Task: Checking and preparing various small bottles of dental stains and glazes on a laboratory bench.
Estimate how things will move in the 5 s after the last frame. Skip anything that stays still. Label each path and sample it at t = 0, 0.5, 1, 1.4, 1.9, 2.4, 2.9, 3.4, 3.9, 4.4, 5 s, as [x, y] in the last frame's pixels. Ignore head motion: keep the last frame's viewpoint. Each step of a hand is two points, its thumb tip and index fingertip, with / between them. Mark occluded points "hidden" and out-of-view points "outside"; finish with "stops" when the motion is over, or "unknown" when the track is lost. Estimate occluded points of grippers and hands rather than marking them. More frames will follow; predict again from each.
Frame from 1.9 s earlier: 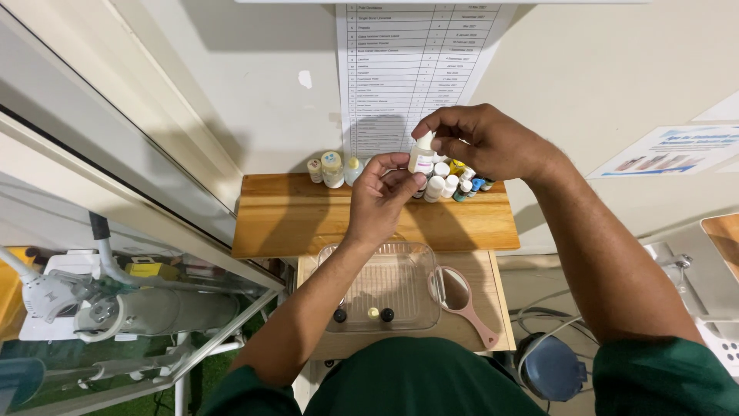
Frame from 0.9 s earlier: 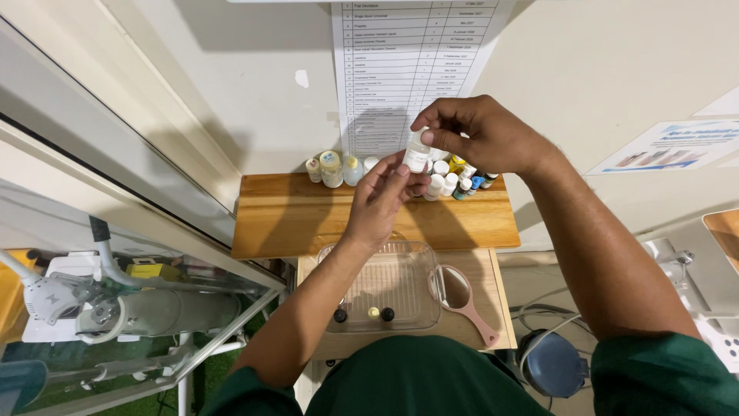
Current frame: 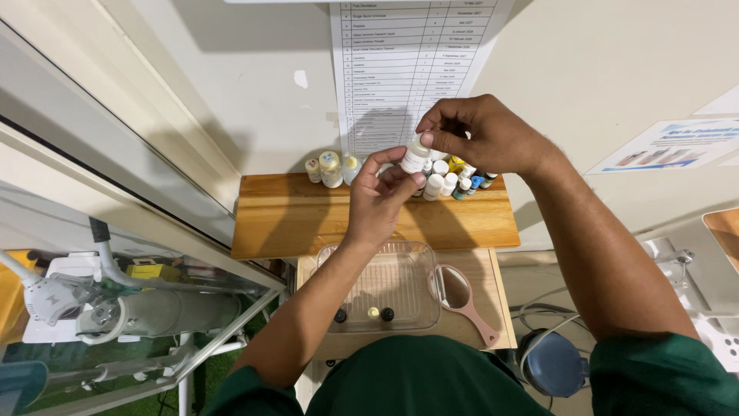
small translucent white bottle with white label: [413, 158] [413, 153] [413, 152] [415, 155] [415, 162] [411, 167] [417, 164] [410, 162] [412, 157] [420, 163] [424, 173]
small white bottle cap: [420, 142] [425, 138] [427, 136] [429, 138] [429, 146] [431, 146] [433, 145] [451, 119] [468, 125] [433, 145] [433, 152]
left hand: [419, 179]/[408, 153] [409, 166]/[412, 143] [406, 163]/[412, 141] [406, 164]/[413, 143] [397, 164]/[419, 154] [392, 168]/[418, 156] [396, 169]/[418, 157] [393, 168]/[412, 152] [397, 167]/[412, 146] [405, 173]/[416, 151] [409, 178]/[422, 158]
right hand: [422, 141]/[421, 137] [435, 145]/[419, 133] [429, 144]/[419, 134] [428, 148]/[422, 136] [432, 159]/[419, 148] [444, 136]/[435, 135] [430, 151]/[425, 143] [453, 124]/[443, 123] [490, 112]/[481, 118] [438, 152]/[425, 137] [422, 160]/[449, 153]

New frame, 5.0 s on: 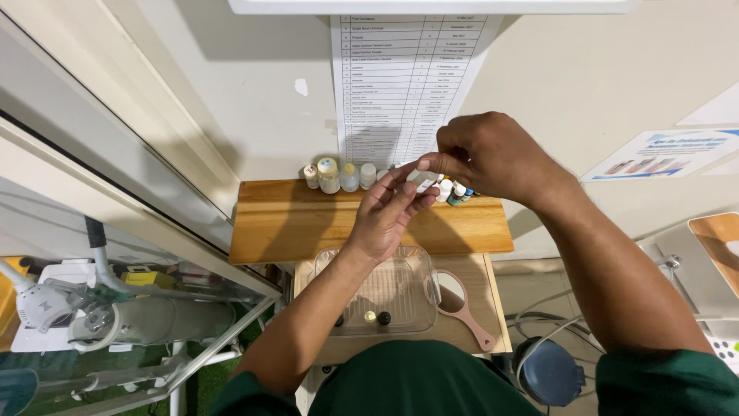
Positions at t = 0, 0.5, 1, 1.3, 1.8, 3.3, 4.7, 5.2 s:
small translucent white bottle with white label: [423, 179] [418, 176] [407, 169] [399, 169] [378, 169] [370, 193] stops
small white bottle cap: [432, 158] [432, 164] [419, 155] [415, 154] [389, 155] [371, 189] stops
small cream bottle with red-marked cap: [312, 177] [312, 177] [312, 177] [312, 177] [312, 177] [301, 180] [361, 190] [357, 195]
left hand: [408, 184]/[420, 164] [404, 184]/[415, 166] [393, 179]/[402, 160] [390, 179]/[395, 157] [371, 180]/[374, 158] [308, 190]/[298, 171] [363, 200]/[353, 189] [334, 193]/[308, 165]
right hand: [421, 166]/[448, 159] [429, 163]/[435, 157] [416, 166]/[421, 151] [404, 159]/[421, 157] [385, 162]/[399, 155] [380, 195]/[372, 184] [405, 208]/[405, 203] [405, 248]/[404, 242]

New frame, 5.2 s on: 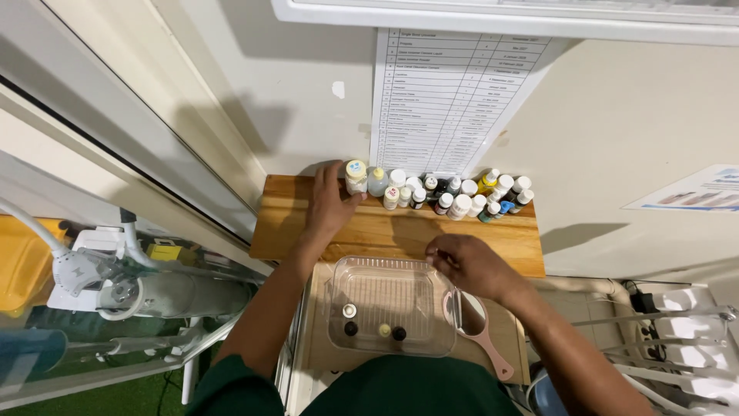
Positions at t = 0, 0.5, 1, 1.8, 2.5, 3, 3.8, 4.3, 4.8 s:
amber glass bottle with yellow label: [398, 334] [398, 334] [397, 344] [416, 243] [447, 181] [451, 181] [452, 184] [452, 184] [457, 180]
black dropper cap with glass pipette: [398, 333] [398, 333] [396, 343] [427, 230] [458, 160] [460, 160] [462, 164] [460, 162] [467, 157]
left hand: [363, 193]/[339, 163] [361, 193]/[348, 170] [353, 218]/[343, 200] [407, 253]/[420, 240] [439, 202]/[440, 177] [444, 200]/[449, 175] [447, 204]/[451, 180] [451, 206]/[451, 177] [455, 200]/[457, 172]
right hand: [431, 260]/[431, 254] [437, 272]/[434, 265] [410, 344]/[395, 332] [435, 241]/[422, 223] [468, 166]/[449, 144] [471, 164]/[455, 137] [474, 161]/[455, 143] [469, 160]/[453, 142] [477, 154]/[460, 137]

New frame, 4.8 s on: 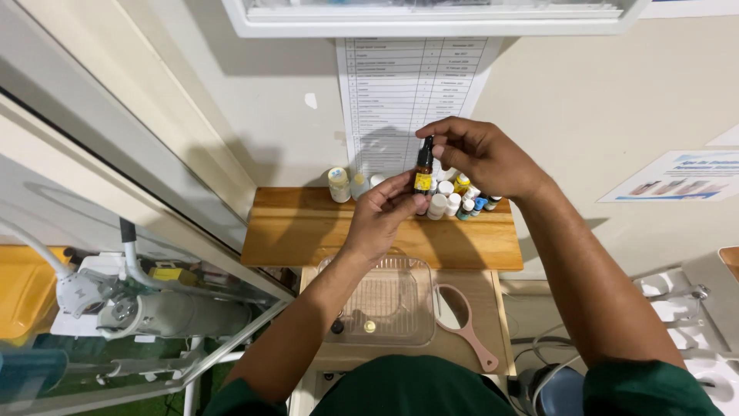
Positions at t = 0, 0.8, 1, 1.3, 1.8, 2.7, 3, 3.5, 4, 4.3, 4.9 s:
black dropper cap with glass pipette: [426, 155] [421, 153] [421, 152] [420, 151] [423, 153] [439, 170] [439, 174] [432, 169] [420, 164] [418, 159] [416, 153]
left hand: [421, 196]/[422, 171] [416, 196]/[412, 171] [415, 196]/[410, 171] [399, 185]/[413, 171] [392, 181]/[416, 181] [422, 202]/[415, 177] [426, 200]/[419, 174] [424, 196]/[428, 181] [415, 187]/[422, 174] [408, 180]/[422, 170] [400, 172]/[419, 161]
right hand: [434, 151]/[418, 137] [431, 151]/[416, 139] [433, 153]/[416, 138] [428, 150]/[414, 138] [430, 147]/[419, 143] [452, 164]/[446, 159] [436, 167]/[436, 161] [425, 172]/[426, 163] [427, 166]/[421, 147] [418, 146]/[421, 143] [421, 137]/[416, 136]

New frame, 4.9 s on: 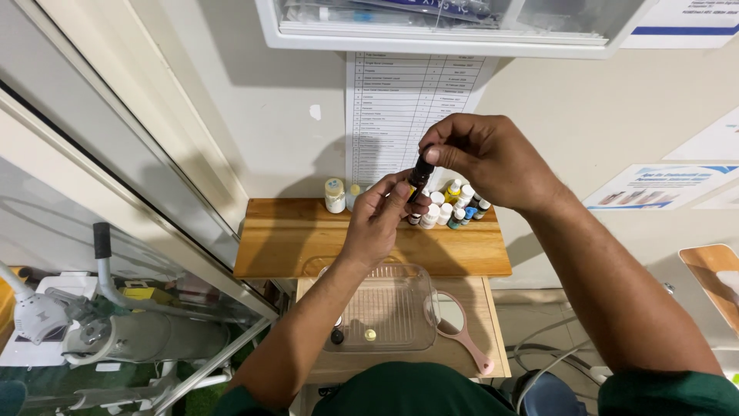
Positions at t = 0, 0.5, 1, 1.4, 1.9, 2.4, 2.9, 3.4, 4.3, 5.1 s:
amber glass bottle with yellow label: [415, 188] [415, 188] [417, 170] [427, 152] [431, 151] [432, 155] [434, 154] [427, 165] stops
black dropper cap with glass pipette: [424, 166] [425, 168] [435, 155] [456, 145] [464, 144] [461, 147] [465, 136] [468, 114] stops
left hand: [404, 185]/[421, 174] [404, 184]/[421, 174] [409, 169]/[424, 156] [424, 156]/[435, 137] [429, 156]/[439, 140] [428, 157]/[440, 141] [422, 158]/[434, 143] [412, 167]/[431, 156] stops
right hand: [429, 152]/[424, 150] [430, 153]/[430, 155] [446, 145]/[445, 144] [472, 140]/[470, 135] [479, 139]/[478, 135] [477, 139]/[477, 139] [481, 129]/[475, 120] [481, 100]/[475, 92] [477, 90]/[475, 89] [475, 97]/[475, 97]

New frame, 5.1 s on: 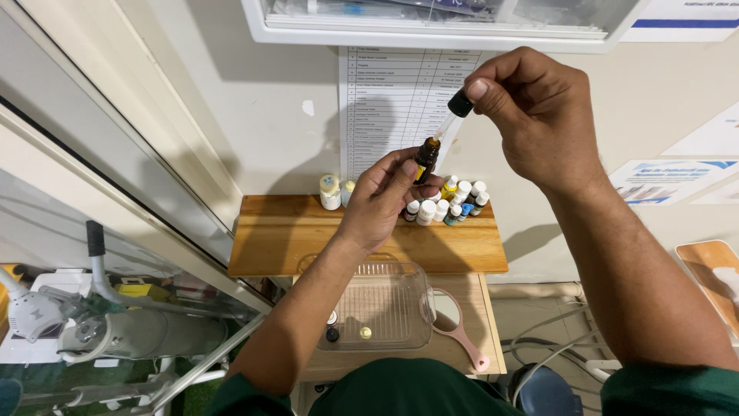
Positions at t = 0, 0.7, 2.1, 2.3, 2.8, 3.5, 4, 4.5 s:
amber glass bottle with yellow label: [425, 161] [425, 160] [430, 161] [431, 163] [430, 163] [432, 174] [429, 178] [427, 186]
black dropper cap with glass pipette: [461, 103] [455, 110] [446, 133] [447, 135] [445, 135] [445, 158] [444, 161] [443, 168]
left hand: [410, 163]/[429, 152] [411, 163]/[430, 153] [430, 183]/[431, 150] [434, 184]/[429, 152] [434, 185]/[429, 153] [435, 190]/[430, 161] [432, 194]/[431, 168] [429, 203]/[430, 177]
right hand: [471, 87]/[471, 87] [462, 95]/[465, 95] [456, 125]/[441, 115] [457, 131]/[441, 121] [454, 133]/[441, 124] [440, 144]/[455, 148] [446, 166]/[445, 157] [442, 178]/[448, 164]

